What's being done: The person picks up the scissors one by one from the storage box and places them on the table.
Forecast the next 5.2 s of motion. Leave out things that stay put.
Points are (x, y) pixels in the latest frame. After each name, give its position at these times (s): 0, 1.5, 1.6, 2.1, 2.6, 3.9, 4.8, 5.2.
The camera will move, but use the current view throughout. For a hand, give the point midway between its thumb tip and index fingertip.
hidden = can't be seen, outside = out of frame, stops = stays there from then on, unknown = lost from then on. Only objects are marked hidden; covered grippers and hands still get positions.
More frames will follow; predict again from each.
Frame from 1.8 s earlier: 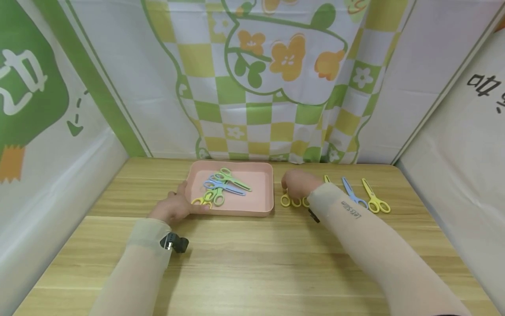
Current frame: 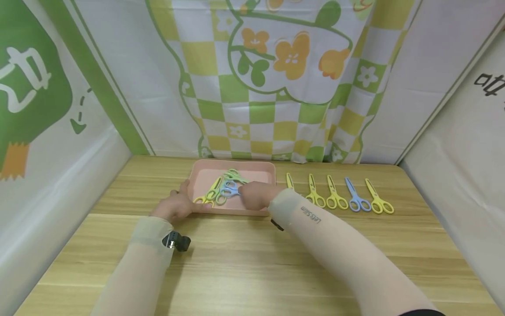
blue scissors: (234, 190) (251, 196) (251, 196) (252, 196) (253, 196) (254, 187) (291, 209) (299, 244)
right hand: (239, 197) (256, 197) (256, 198) (261, 194) (261, 195) (263, 187) (302, 214) (307, 244)

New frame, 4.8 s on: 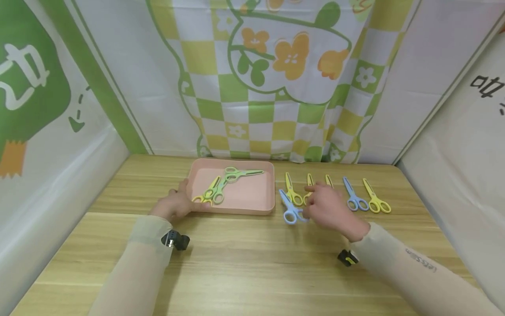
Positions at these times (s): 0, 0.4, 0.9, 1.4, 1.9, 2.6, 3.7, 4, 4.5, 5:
blue scissors: (290, 208) (297, 243) (296, 245) (306, 245) (347, 244) (387, 242) (392, 238) stops
right hand: (301, 214) (305, 243) (294, 250) (301, 255) (339, 253) (378, 250) (381, 243) stops

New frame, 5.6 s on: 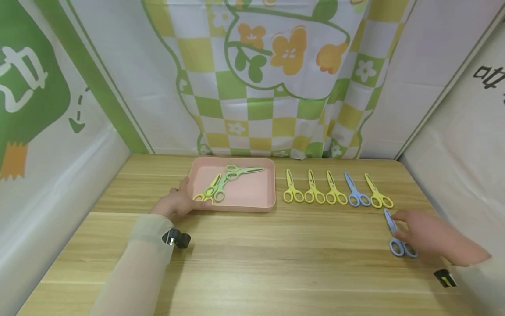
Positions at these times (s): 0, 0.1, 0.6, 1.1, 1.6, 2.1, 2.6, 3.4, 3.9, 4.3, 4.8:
light green scissors: (241, 171) (241, 171) (241, 171) (241, 171) (240, 170) (236, 182) (244, 191) (247, 191) (251, 190) (250, 190) (252, 184)
right hand: (381, 222) (376, 210) (312, 158) (244, 162) (233, 187) (238, 192) (243, 192) (250, 195) (254, 193) (258, 193) (257, 189)

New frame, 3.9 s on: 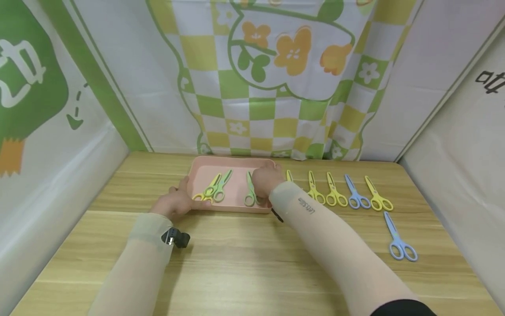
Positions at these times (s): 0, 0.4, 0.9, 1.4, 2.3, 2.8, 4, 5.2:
light green scissors: (251, 190) (251, 191) (253, 185) (270, 185) (299, 235) (302, 238) (337, 237) (358, 234)
right hand: (255, 194) (258, 193) (258, 190) (275, 192) (304, 241) (305, 241) (325, 247) (345, 242)

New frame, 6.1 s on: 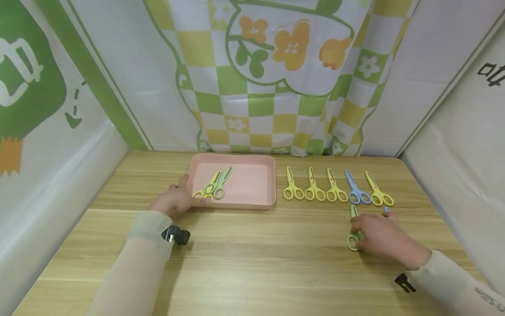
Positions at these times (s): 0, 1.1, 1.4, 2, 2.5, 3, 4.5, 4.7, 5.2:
light green scissors: (219, 184) (219, 184) (219, 184) (219, 184) (220, 183) (224, 187) (251, 184) stops
right hand: (343, 238) (323, 216) (265, 199) (209, 205) (209, 205) (214, 206) (258, 184) (258, 185) (260, 180)

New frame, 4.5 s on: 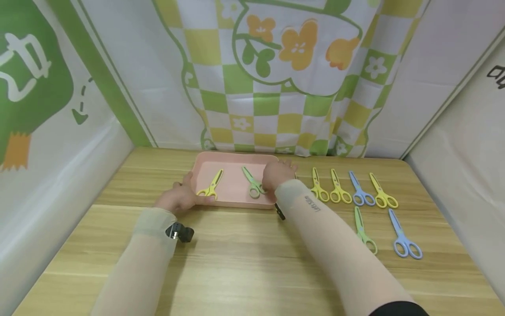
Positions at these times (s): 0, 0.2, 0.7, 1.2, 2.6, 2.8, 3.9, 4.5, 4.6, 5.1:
light green scissors: (255, 183) (254, 184) (257, 181) (266, 171) (310, 234) (308, 237) (317, 235) (326, 228) stops
right hand: (261, 183) (262, 184) (264, 180) (275, 174) (319, 236) (317, 242) (308, 242) (316, 236) stops

